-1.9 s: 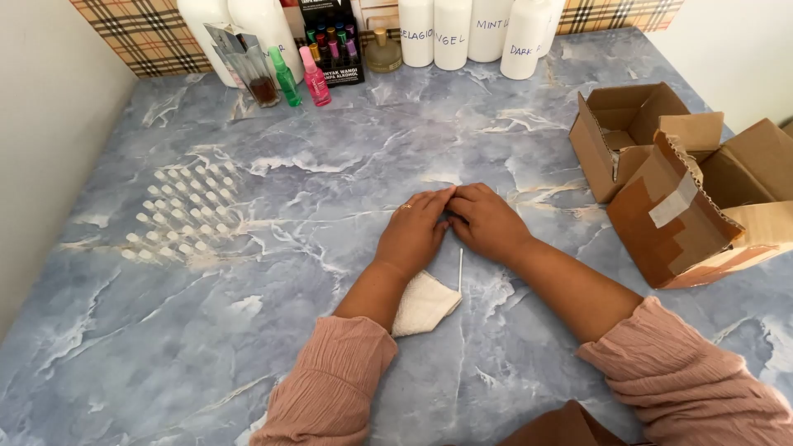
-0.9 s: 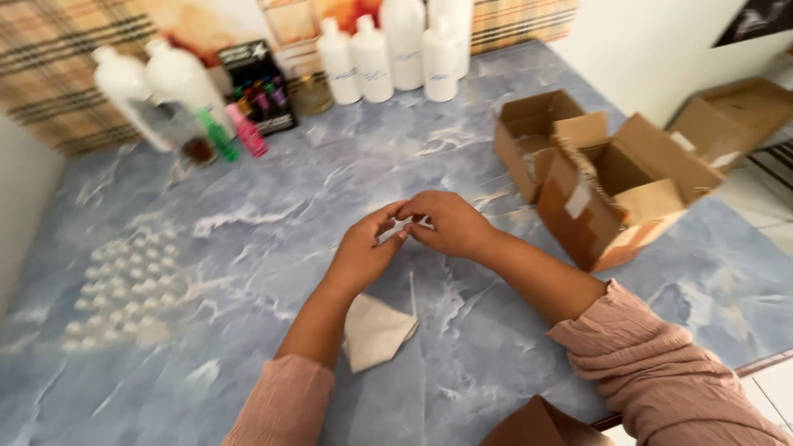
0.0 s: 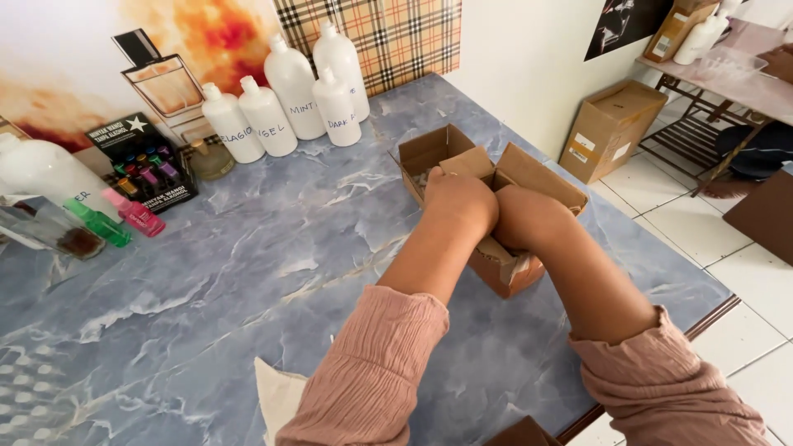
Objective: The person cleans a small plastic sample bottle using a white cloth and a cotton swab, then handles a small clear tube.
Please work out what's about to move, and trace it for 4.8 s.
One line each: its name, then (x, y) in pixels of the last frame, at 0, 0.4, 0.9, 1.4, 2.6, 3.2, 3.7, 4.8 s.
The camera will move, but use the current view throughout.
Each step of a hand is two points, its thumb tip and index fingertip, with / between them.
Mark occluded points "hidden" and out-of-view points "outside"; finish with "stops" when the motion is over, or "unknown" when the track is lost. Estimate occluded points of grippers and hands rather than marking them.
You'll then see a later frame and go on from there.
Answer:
white cloth: (279, 396) (279, 396) (279, 396) (279, 396) (279, 396) (279, 396) (279, 396) (339, 256)
small clear sample bottle: hidden hidden (480, 182) (357, 232) (294, 289) (287, 289) stops
left hand: (475, 209)/(474, 216) (474, 212)/(472, 220) (482, 195)/(480, 170) (355, 243)/(347, 223) (296, 295)/(287, 272) stops
right hand: (490, 231)/(499, 234) (499, 220)/(502, 233) (484, 181)/(487, 166) (365, 235)/(368, 223) (322, 301)/(309, 286) (330, 327)/(325, 319) (312, 365)/(307, 364) (334, 258)/(342, 250)

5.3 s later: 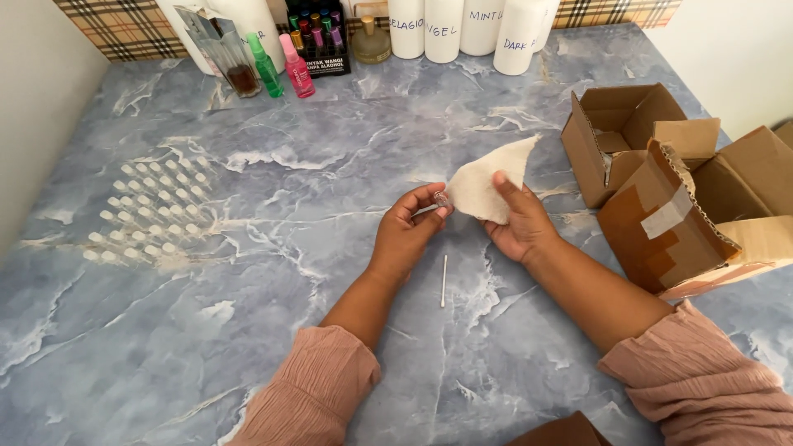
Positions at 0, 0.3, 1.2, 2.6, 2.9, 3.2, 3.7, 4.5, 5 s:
white cloth: (488, 181) (459, 228) (453, 228) (449, 230) (447, 232) (457, 235) (461, 238) (457, 227) (454, 233)
left hand: (443, 212)/(438, 183) (442, 212)/(435, 183) (446, 208)/(435, 185) (442, 203)/(437, 195) (444, 204)/(438, 199) (447, 209)/(446, 196) (455, 215)/(448, 202) (444, 205)/(439, 195) (438, 201)/(435, 184)
right hand: (496, 173)/(487, 168) (454, 223)/(458, 203) (459, 205)/(458, 189) (451, 215)/(455, 197) (449, 219)/(450, 200) (461, 212)/(460, 194) stops

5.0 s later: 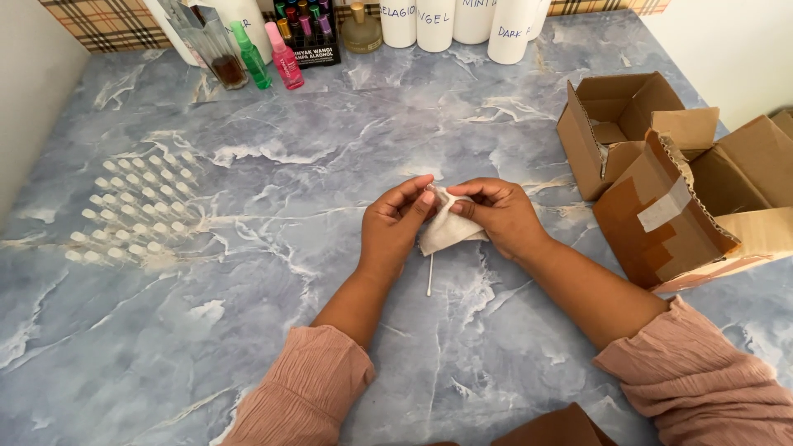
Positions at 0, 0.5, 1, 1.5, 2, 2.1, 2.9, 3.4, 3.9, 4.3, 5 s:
white cloth: (449, 225) (448, 227) (417, 337) (424, 332) stops
white cotton swab: (430, 274) (430, 274) (430, 274) (430, 258) (453, 192) (446, 195) (444, 206) stops
small clear sample bottle: (429, 191) (435, 190) (410, 189) (414, 196) (421, 197) (417, 201) (431, 206) (429, 207) (426, 207) (433, 206) (425, 208)
left hand: (431, 193)/(428, 176) (439, 199)/(430, 176) (423, 195)/(412, 168) (425, 198)/(420, 174) (427, 205)/(422, 175) (431, 208)/(428, 178) (435, 215)/(436, 190) stops
right hand: (449, 207)/(450, 189) (449, 200)/(450, 184) (411, 324)/(398, 306) (435, 248)/(440, 243) (473, 189)/(476, 190) (468, 193)/(472, 196) (458, 209)/(461, 211) (464, 202)/(462, 203) stops

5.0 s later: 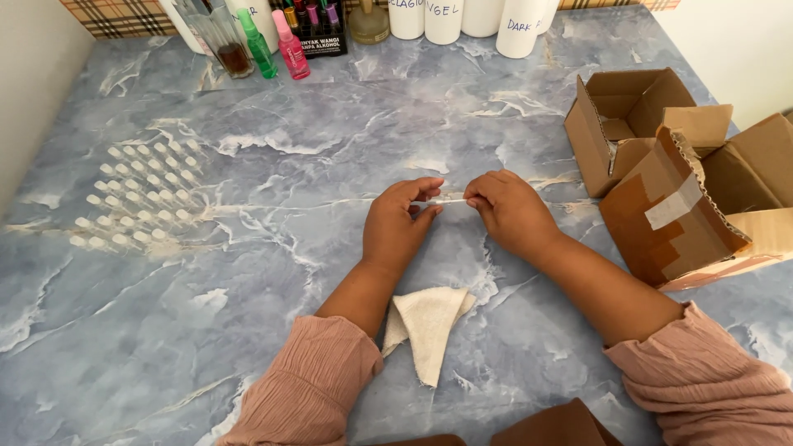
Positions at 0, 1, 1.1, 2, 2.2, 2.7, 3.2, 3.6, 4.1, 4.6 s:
white cotton swab: (452, 201) (452, 207) (455, 205) (444, 277) stops
small clear sample bottle: (431, 202) (438, 204) (437, 203) (418, 188) (432, 189) (428, 185) (428, 193) (435, 186) stops
left hand: (439, 208)/(439, 182) (442, 211)/(443, 186) (442, 211)/(442, 186) (427, 191)/(425, 171) (433, 194)/(432, 172) (428, 191)/(428, 175) (425, 202)/(425, 181) (403, 191)/(409, 142) (616, 70)/(662, 17) (611, 122)/(603, 131)
right hand: (470, 198)/(469, 200) (464, 204)/(463, 204) (467, 202)/(464, 201) (451, 221)/(445, 204) (452, 219)/(443, 186) (445, 210)/(435, 182) (444, 219)/(437, 188) (471, 192)/(465, 165) (643, 73)/(644, 42) (622, 135)/(624, 132)

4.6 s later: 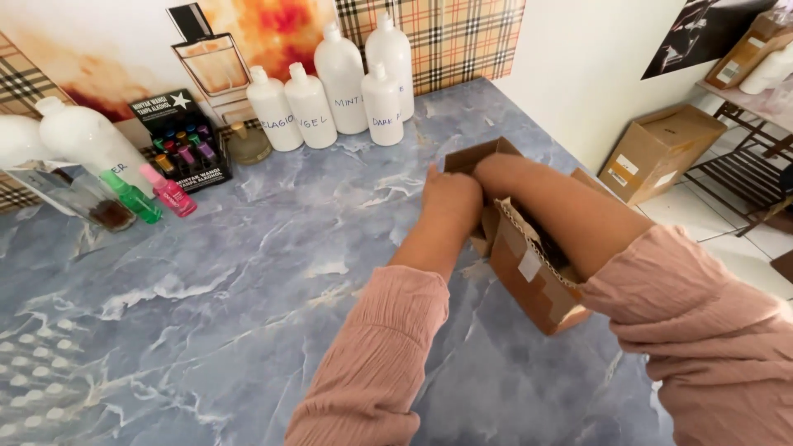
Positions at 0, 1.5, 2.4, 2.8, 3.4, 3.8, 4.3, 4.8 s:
white cotton swab: (359, 388) (359, 388) (361, 386) (340, 343) (325, 337) (332, 339) (330, 337) (342, 396)
white spray cap with clear tube: hidden (372, 264) (285, 329) (290, 332) (306, 336) (308, 338) (302, 336) (287, 332)
left hand: (468, 194)/(467, 201) (367, 272)/(353, 236) (280, 332)/(284, 325) (289, 336)/(291, 322) (302, 340)/(307, 324) (307, 342)/(310, 327) (298, 339)/(302, 326) (290, 338)/(293, 319)
right hand: (488, 196)/(489, 192) (372, 278)/(357, 248) (362, 394)/(360, 386) (356, 350)/(357, 340) (338, 334)/(333, 332) (341, 339)/(338, 332) (349, 338)/(343, 337) (336, 398)/(337, 390)

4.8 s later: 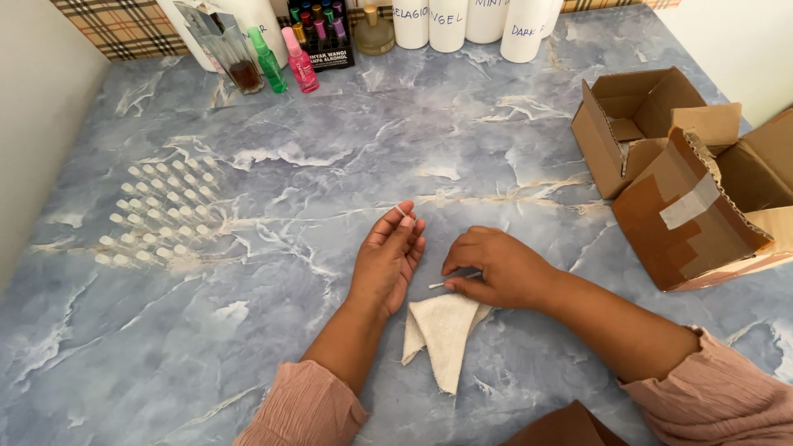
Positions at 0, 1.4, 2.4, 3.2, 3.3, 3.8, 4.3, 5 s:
white cloth: (444, 333) (463, 259) (475, 254) (421, 294) (421, 294) (433, 285) (440, 285) (440, 285)
white cotton swab: (451, 281) (472, 392) (472, 392) (472, 392) (463, 396) (453, 305) stops
white spray cap with clear tube: (405, 214) (442, 242) (442, 235) (425, 220) (424, 221) (434, 224) (449, 228) (454, 172)
left hand: (410, 219)/(411, 205) (455, 253)/(444, 229) (442, 240)/(430, 220) (419, 225)/(414, 212) (420, 225)/(414, 211) (433, 227)/(423, 211) (446, 235)/(442, 215) (440, 214)/(436, 180)
right hand: (444, 282)/(445, 276) (461, 244)/(457, 234) (473, 239)/(471, 227) (470, 404)/(439, 343) (486, 415)/(442, 354) (444, 262)/(454, 249) (450, 234)/(450, 225) (456, 181)/(456, 174)

